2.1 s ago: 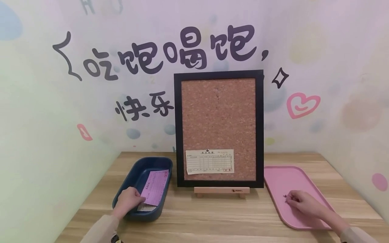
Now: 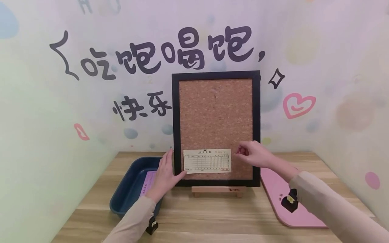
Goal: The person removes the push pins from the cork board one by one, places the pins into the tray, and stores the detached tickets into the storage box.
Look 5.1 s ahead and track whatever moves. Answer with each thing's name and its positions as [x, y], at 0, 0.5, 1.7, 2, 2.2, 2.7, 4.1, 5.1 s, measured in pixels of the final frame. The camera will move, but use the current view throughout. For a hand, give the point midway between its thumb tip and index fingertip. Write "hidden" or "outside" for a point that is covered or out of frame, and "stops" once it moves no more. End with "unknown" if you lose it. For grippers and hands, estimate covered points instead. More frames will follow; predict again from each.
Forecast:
left hand: [179, 159] [181, 159] [181, 160] [182, 160] [182, 160] [182, 160] [182, 160] [185, 153]
right hand: [235, 155] [223, 156] [206, 151] [206, 151] [205, 150] [205, 151] [206, 154] [213, 158]

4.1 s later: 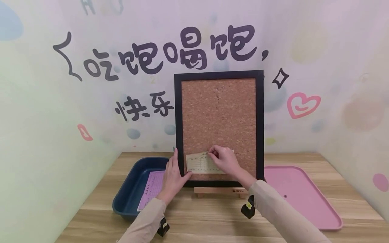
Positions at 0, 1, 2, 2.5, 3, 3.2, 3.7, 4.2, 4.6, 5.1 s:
cream paper ticket: [210, 163] [210, 162] [210, 162] [210, 162] [211, 161] [209, 158] [196, 162] [174, 164] [163, 167] [152, 168]
left hand: [184, 161] [187, 154] [191, 156] [189, 154] [188, 154] [186, 155] [172, 158] [150, 165] [138, 169] [127, 174]
right hand: [208, 154] [216, 158] [217, 158] [217, 159] [218, 158] [222, 158] [236, 159] [251, 165] [263, 171] [278, 178]

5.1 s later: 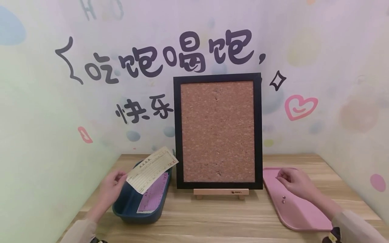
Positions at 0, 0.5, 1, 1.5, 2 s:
cream paper ticket: [152, 169] [147, 175] [150, 182] [154, 187] [154, 188]
left hand: [126, 175] [124, 186] [130, 192] [138, 194] [140, 197]
right hand: [276, 179] [283, 191] [288, 201] [285, 206] [285, 204]

